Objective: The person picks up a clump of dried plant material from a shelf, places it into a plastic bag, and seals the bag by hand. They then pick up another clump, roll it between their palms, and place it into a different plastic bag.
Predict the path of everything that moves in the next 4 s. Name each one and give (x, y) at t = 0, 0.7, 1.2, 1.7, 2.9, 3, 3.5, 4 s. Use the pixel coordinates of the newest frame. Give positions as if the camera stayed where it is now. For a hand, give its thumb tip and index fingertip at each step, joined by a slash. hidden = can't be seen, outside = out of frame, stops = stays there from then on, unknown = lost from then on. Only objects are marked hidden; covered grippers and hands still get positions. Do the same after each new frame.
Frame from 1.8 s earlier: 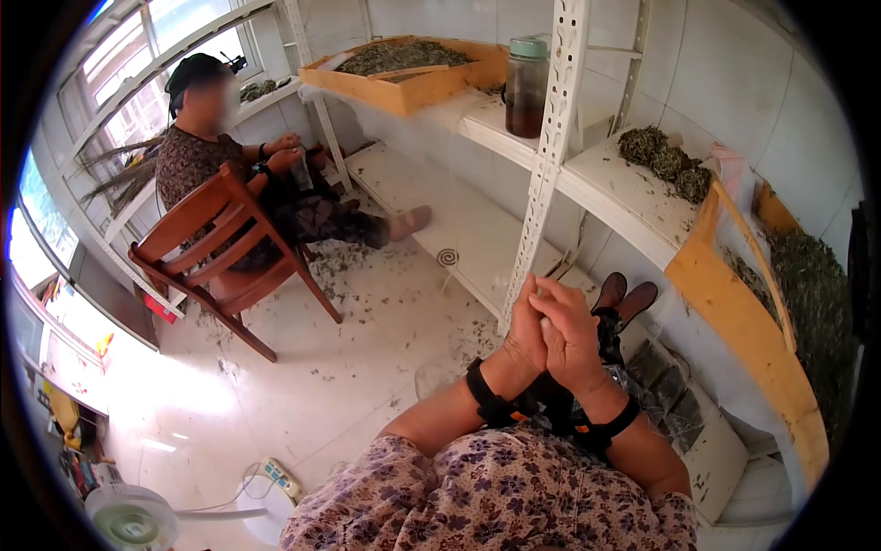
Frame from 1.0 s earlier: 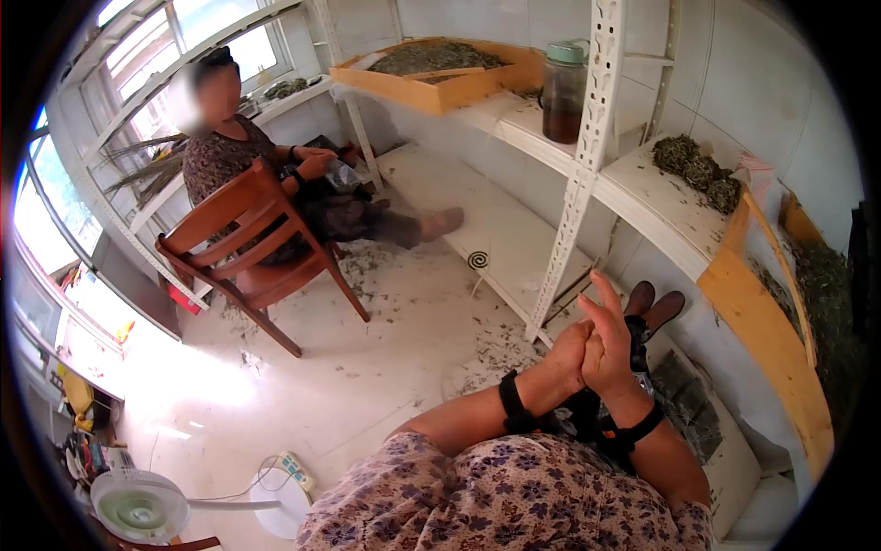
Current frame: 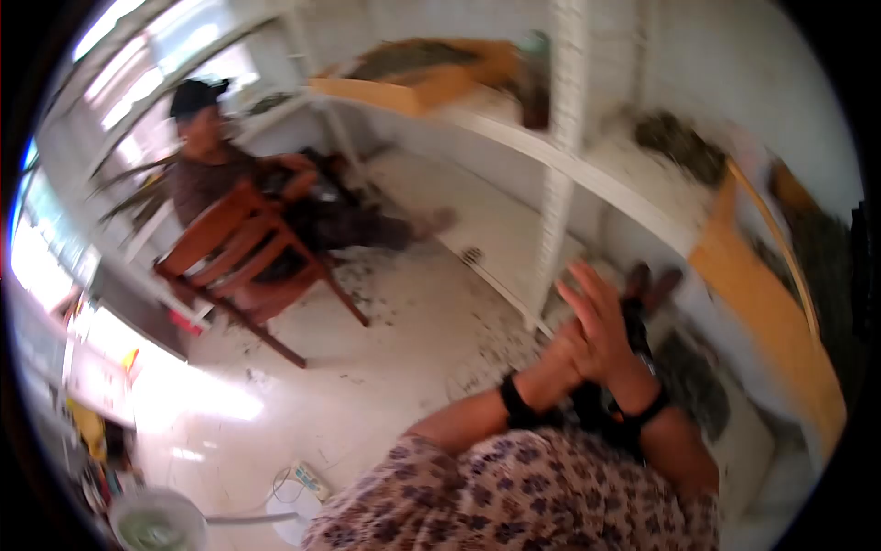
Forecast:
clump of dried green leaves: hidden (603, 344) (632, 343) (650, 359) (633, 368) (635, 369) hidden hidden
clear zip bag of dried leaves: hidden hidden (629, 392) (625, 388) (617, 385) (618, 387) (617, 408) (618, 405)
left hand: (602, 343)/(606, 310) (598, 317)/(615, 322) (625, 314)/(646, 330) (625, 358)/(630, 342) (620, 359)/(615, 364) (621, 360)/(616, 364) (626, 376)/(621, 379) (625, 374)/(618, 376)
right hand: (570, 329)/(568, 285) (620, 360)/(624, 332) (641, 352)/(640, 332) (661, 363)/(659, 344) (629, 378)/(652, 346) (629, 378)/(652, 348) (623, 379)/(630, 365) (622, 384)/(627, 368)

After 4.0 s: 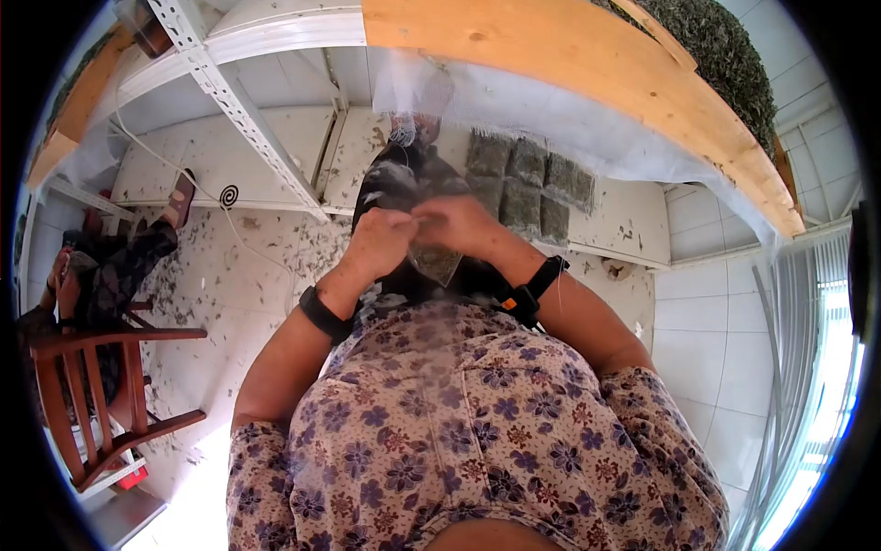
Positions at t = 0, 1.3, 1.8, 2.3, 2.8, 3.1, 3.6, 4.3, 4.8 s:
clear zip bag of dried leaves: (435, 260) (433, 269) (438, 259) (421, 261) (413, 266) (412, 264) (387, 279) (366, 240) (366, 249)
left hand: (413, 225)/(408, 231) (420, 212)/(420, 227) (427, 283)/(432, 216) (405, 266)/(409, 234) (417, 277)/(409, 223) (399, 280)/(405, 227) (341, 273)/(389, 193) (374, 308)/(336, 215) (324, 255)/(336, 229)
right hand: (420, 237)/(417, 213) (431, 236)/(417, 225) (422, 222)/(407, 206) (419, 185)/(405, 184) (413, 233)/(398, 203) (421, 203)/(404, 176) (366, 213)/(322, 187) (374, 178)/(367, 147) (403, 192)/(391, 154)

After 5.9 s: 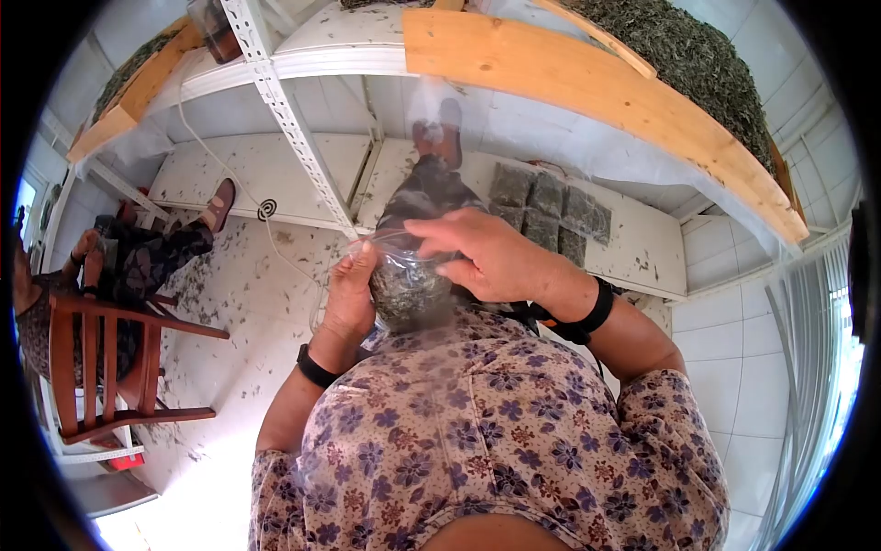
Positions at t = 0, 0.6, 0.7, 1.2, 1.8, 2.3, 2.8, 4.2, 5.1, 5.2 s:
left hand: (369, 242)/(387, 248) (356, 246)/(373, 243) (355, 249)/(374, 247) (343, 261)/(366, 274) (347, 257)/(369, 268) (351, 259)/(377, 264) (351, 262)/(373, 269) (352, 263)/(368, 275) (356, 264)/(373, 280) (357, 264)/(374, 280)
right hand: (448, 262)/(412, 226) (445, 260)/(408, 220) (445, 259)/(407, 230) (441, 260)/(423, 203) (440, 263)/(428, 206) (440, 264)/(429, 206) (448, 263)/(430, 220) (445, 270)/(428, 215) (436, 272)/(420, 223) (436, 272)/(420, 224)

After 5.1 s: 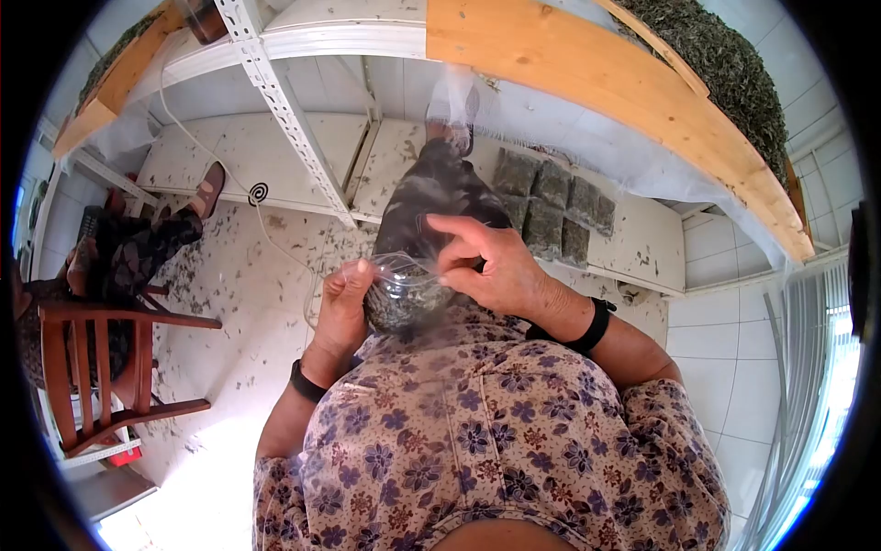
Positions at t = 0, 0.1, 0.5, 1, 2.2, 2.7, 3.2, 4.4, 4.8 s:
clear zip bag of dried leaves: (406, 295) (406, 296) (406, 297) (411, 298) (427, 300) (438, 295) (442, 294) (435, 289) (433, 291)
left hand: (363, 262)/(380, 278) (364, 263)/(381, 278) (367, 263)/(385, 277) (397, 287)/(405, 262) (407, 285)/(413, 262) (397, 265)/(416, 268) (406, 276)/(418, 245) (407, 259)/(414, 243) (409, 257)/(417, 245)
right hand: (450, 272)/(435, 221) (449, 272)/(434, 221) (447, 272)/(428, 223) (453, 271)/(436, 219) (469, 276)/(447, 219) (477, 273)/(455, 210) (483, 268)/(461, 210) (471, 275)/(452, 218) (465, 274)/(446, 216)

